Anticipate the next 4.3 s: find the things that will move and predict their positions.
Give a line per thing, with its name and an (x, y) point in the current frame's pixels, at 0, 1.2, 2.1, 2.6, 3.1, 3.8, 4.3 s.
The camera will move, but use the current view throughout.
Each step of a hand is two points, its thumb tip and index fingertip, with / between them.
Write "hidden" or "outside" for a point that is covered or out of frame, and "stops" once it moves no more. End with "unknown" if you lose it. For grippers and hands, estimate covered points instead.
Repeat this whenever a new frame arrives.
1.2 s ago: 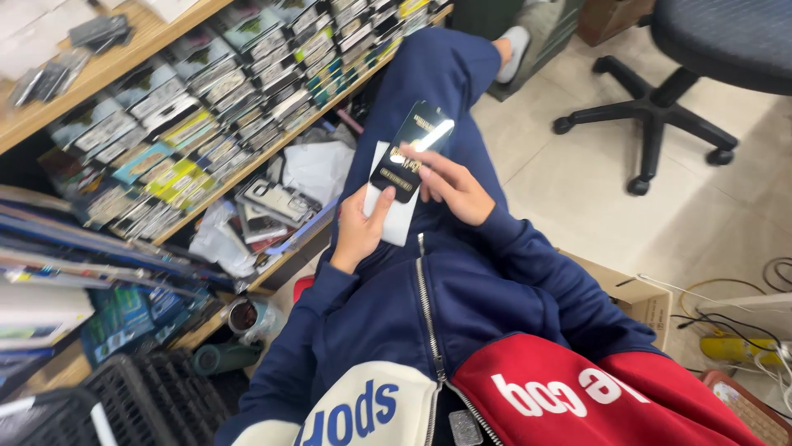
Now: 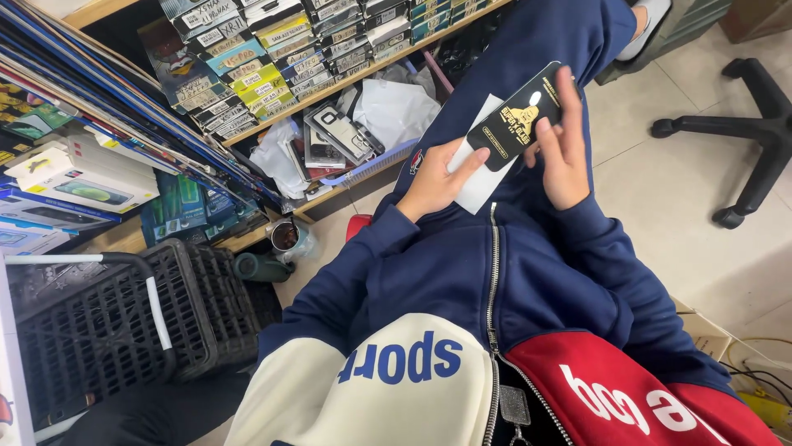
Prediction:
white paper sleeve: (480, 167) (484, 167) (483, 169) (483, 170) (474, 164) (484, 172) (487, 182)
left hand: (489, 151)/(482, 170) (488, 153)/(494, 155) (491, 152)/(488, 166) (489, 154)/(489, 164) (479, 143)/(479, 160) (491, 155)/(485, 171) (497, 167)/(490, 178)
right hand: (544, 123)/(552, 81) (535, 130)/(543, 94) (536, 135)/(539, 97) (531, 137)/(540, 95) (521, 145)/(507, 120) (548, 131)/(568, 90) (516, 145)/(510, 153)

